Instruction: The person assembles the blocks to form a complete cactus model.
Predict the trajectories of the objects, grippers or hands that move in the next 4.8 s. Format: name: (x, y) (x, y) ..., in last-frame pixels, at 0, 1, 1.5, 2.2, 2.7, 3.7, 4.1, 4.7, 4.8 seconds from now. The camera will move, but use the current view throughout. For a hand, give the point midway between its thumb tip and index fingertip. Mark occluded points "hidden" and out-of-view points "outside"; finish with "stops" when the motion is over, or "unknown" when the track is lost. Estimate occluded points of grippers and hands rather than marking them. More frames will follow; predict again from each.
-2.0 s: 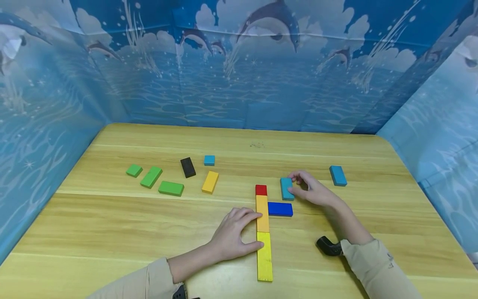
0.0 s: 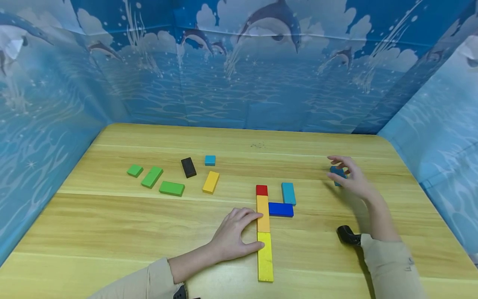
light blue rectangular block: (338, 175) (339, 175) (322, 169) (290, 167) (285, 168) (286, 173) stops
right hand: (335, 166) (348, 173) (330, 168) (298, 166) (293, 167) (295, 170) stops

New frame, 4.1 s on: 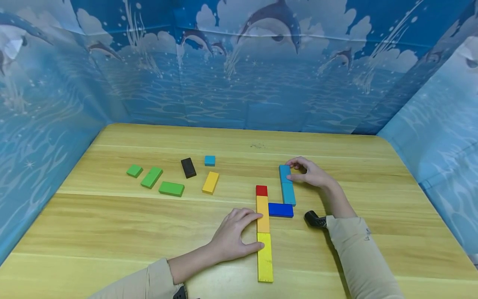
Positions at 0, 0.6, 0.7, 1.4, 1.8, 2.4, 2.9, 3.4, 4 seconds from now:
right hand: (295, 170) (297, 167) (298, 169) (296, 184) stops

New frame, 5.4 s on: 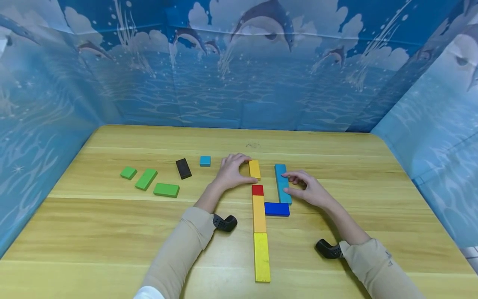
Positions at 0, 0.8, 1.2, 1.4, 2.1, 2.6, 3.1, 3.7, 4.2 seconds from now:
left hand: (262, 170) (263, 169) (263, 171) (263, 171) (259, 167) (224, 160) (196, 164) (190, 168) (190, 169)

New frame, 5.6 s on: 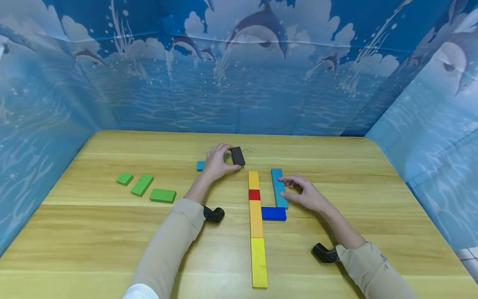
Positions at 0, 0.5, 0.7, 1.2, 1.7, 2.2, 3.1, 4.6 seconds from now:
black rectangular block: (238, 156) (246, 159) (248, 159) (249, 160) (252, 162) stops
left hand: (245, 156) (254, 158) (255, 158) (254, 154) (256, 157) (257, 157) (255, 156) (209, 167)

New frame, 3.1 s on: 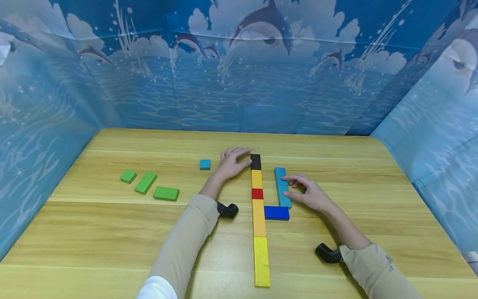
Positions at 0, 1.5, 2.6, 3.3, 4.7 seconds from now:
small light blue square block: (205, 164) (205, 165) (235, 152) (247, 148) (255, 149)
left hand: (259, 154) (212, 165) (241, 152) (254, 147) (264, 152)

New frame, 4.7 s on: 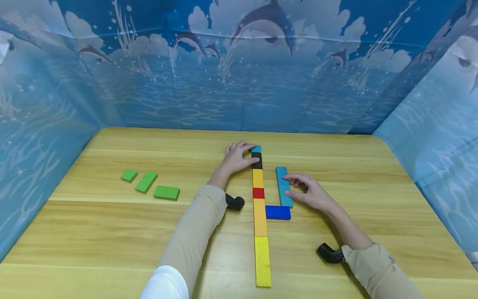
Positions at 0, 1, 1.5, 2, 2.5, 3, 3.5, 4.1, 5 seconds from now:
left hand: (265, 152) (266, 154) (266, 153) (258, 151) (242, 163) (207, 182) (174, 190) (171, 193) unknown

